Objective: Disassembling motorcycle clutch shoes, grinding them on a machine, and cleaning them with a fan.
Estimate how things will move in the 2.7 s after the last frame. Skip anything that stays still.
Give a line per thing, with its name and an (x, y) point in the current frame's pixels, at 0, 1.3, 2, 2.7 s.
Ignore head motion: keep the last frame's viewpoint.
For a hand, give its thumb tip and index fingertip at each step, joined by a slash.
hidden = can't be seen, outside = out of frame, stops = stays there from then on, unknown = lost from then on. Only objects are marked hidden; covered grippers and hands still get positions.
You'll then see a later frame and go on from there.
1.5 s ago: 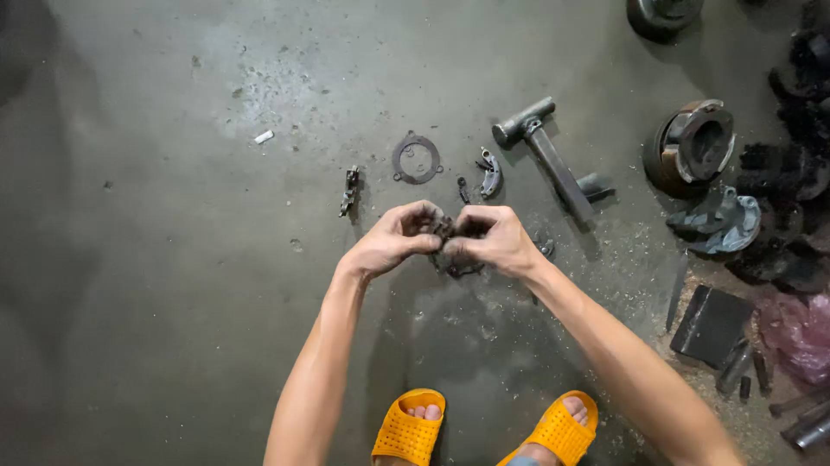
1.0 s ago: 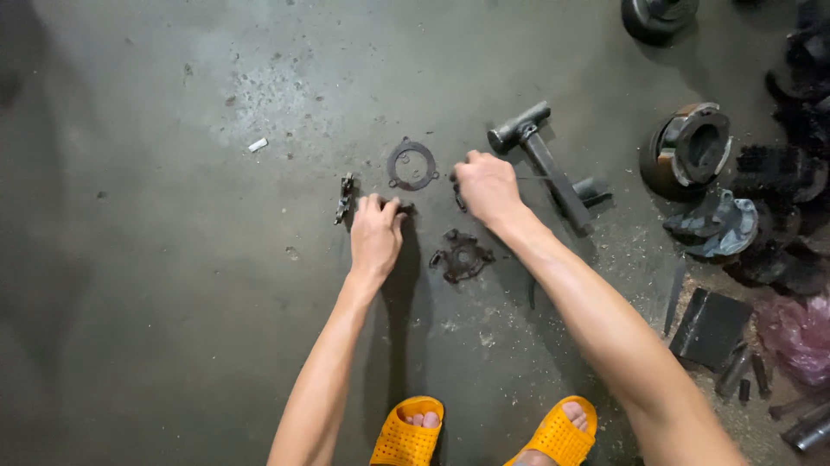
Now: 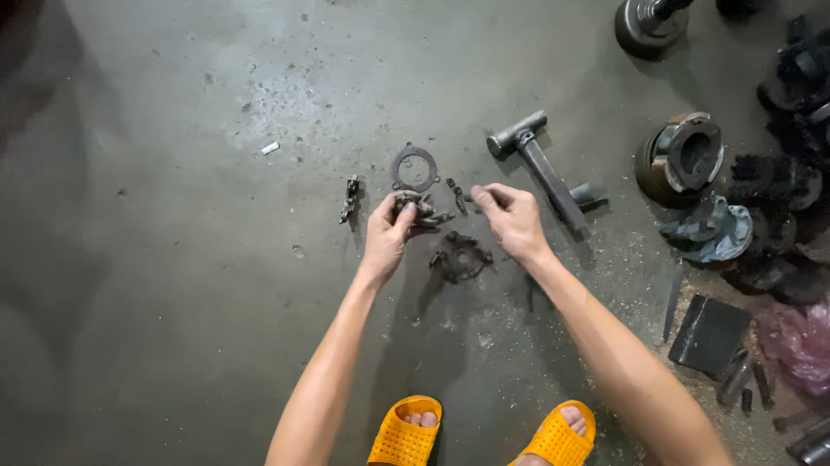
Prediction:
worn dark clutch shoe: (394, 213) (394, 213) (394, 213) (445, 201)
worn silver clutch shoe: (419, 210) (422, 234) (347, 213) (347, 193)
thin metal pick: hidden (522, 233) (555, 223) (538, 231)
left hand: (414, 202)/(420, 192) (429, 256)/(424, 222) (364, 214)/(359, 197) (354, 212)/(340, 194)
right hand: (475, 193)/(469, 199) (430, 244)/(438, 238) (493, 208)/(490, 210) (448, 205)/(438, 195)

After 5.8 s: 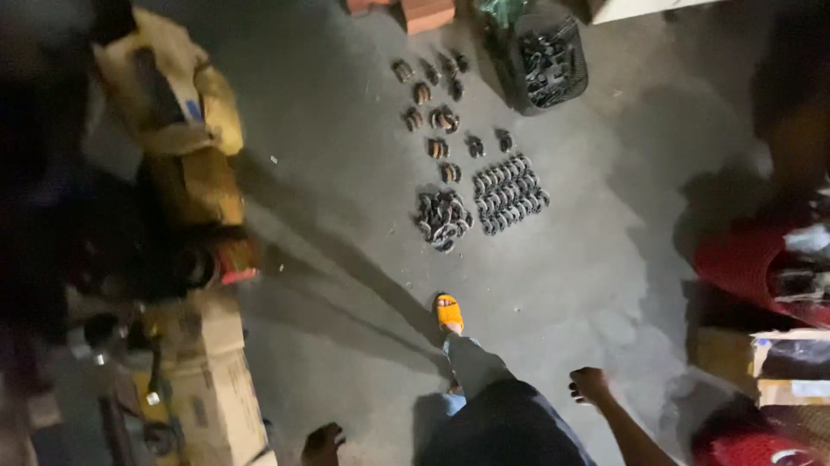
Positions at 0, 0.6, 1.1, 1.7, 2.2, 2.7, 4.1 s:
stack of orange-lined clutch shoes: (504, 138) (504, 138) (504, 138) (504, 138) (506, 144) (511, 140) (447, 109)
worn dark clutch shoe: (576, 388) (460, 272) (461, 217) (461, 173) hidden hidden hidden
worn silver clutch shoe: (329, 436) (277, 241) hidden hidden hidden hidden hidden
left hand: (331, 423)/(333, 427) (276, 232)/(284, 236) (255, 166)/(236, 174) (379, 132)/(377, 136) (416, 164)/(417, 165) (446, 141)/(446, 144) (434, 114)/(433, 116)
right hand: (571, 372)/(569, 379) (467, 266)/(462, 269) (339, 213)/(327, 209) (456, 173)/(458, 177) (501, 151)/(519, 144) (504, 143)/(515, 147) (449, 116)/(462, 117)

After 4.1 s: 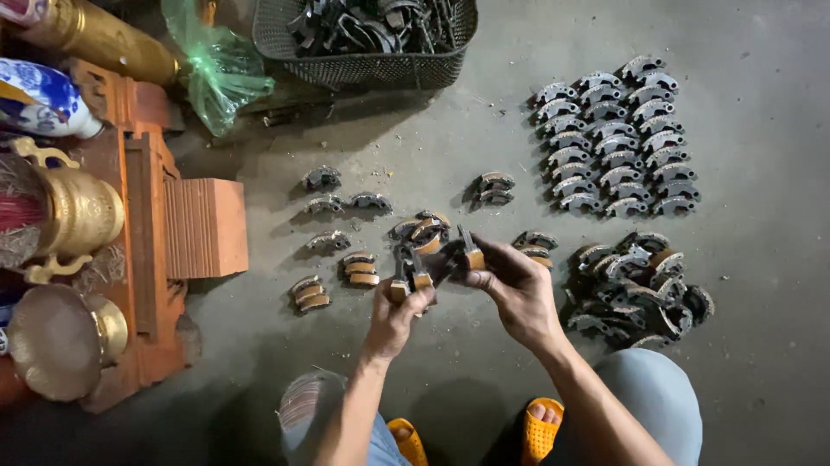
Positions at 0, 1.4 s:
stack of orange-lined clutch shoes: (428, 269) (407, 281)
left hand: (425, 296)/(427, 297) (403, 285)/(416, 257)
right hand: (458, 278)/(466, 237) (465, 283)/(460, 253)

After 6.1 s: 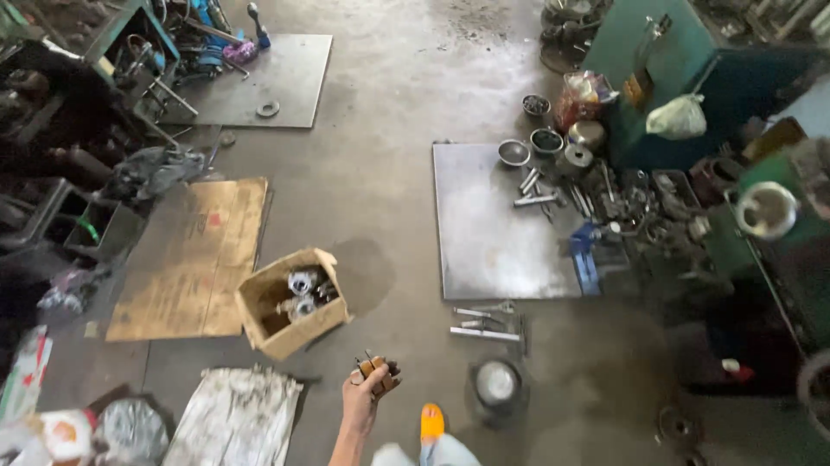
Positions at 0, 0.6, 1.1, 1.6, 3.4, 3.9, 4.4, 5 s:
stack of orange-lined clutch shoes: (377, 374) (392, 83) outside outside outside outside outside outside
left hand: (382, 371)/(382, 363) (397, 81)/(399, 82) outside outside outside outside outside outside
right hand: (540, 446)/(552, 443) (411, 69)/(408, 51) outside outside outside unknown

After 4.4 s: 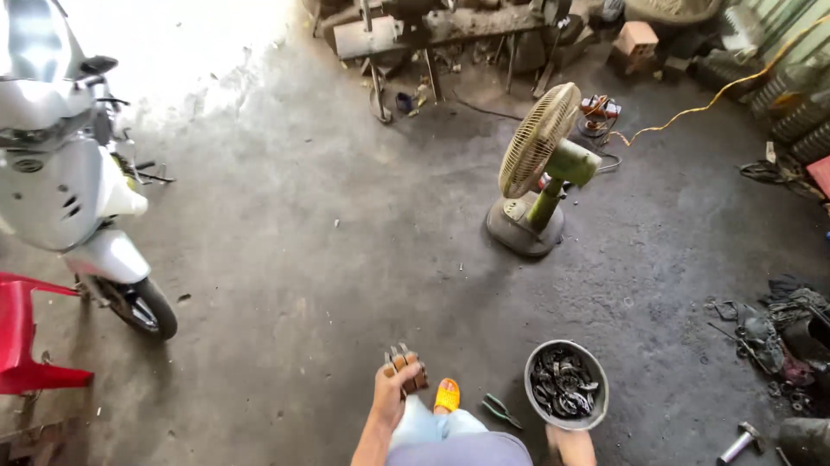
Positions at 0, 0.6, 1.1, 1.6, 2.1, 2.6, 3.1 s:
green electric fan: (541, 166) (542, 168) (530, 178) (450, 145) (384, 102) (369, 81) (369, 81)
stack of orange-lined clutch shoes: (406, 370) (403, 227) (402, 207) (379, 167) (327, 160) (339, 156) (368, 157)
left hand: (414, 370)/(416, 357) (411, 227)/(413, 226) (409, 203)/(407, 205) (385, 162)/(384, 164) (334, 158)/(336, 161) (344, 154)/(346, 156) (371, 155)/(372, 155)
right hand: (546, 403)/(547, 405) (575, 137)/(574, 138) (552, 127)/(550, 137) (471, 86)/(467, 89) (393, 74)/(389, 78) (369, 45)/(370, 49) (408, 162)/(405, 158)

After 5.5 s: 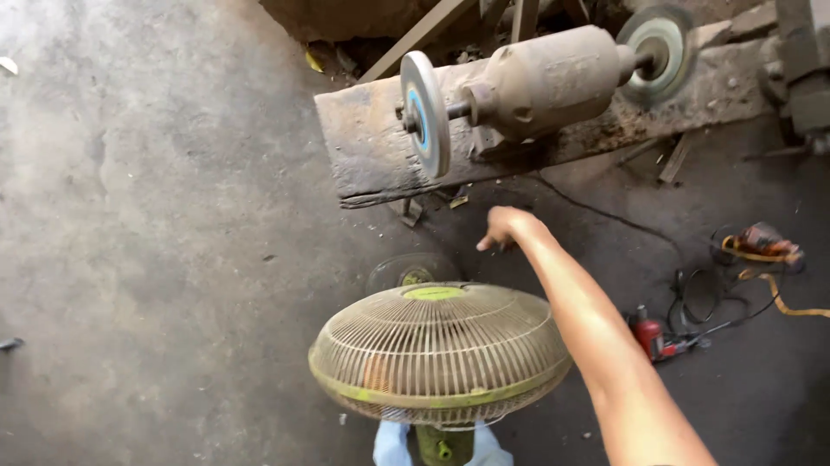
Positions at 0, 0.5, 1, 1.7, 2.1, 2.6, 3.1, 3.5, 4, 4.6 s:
stack of orange-lined clutch shoes: hidden hidden outside (440, 349) (370, 445) (370, 450) (331, 286) (334, 288) (342, 276) (440, 233)
single orange-lined clutch shoe: hidden hidden hidden (505, 275) (485, 198) (478, 197) (458, 158) (467, 157) (465, 176) (462, 234)
right hand: (481, 237)/(496, 233) (519, 158)/(530, 147) (551, 322)/(531, 297) (534, 280)/(503, 261) (496, 196)/(486, 186) (488, 194)/(481, 183) (452, 151)/(453, 149) (462, 146)/(461, 145) (477, 172)/(469, 168) (468, 228)/(471, 226)

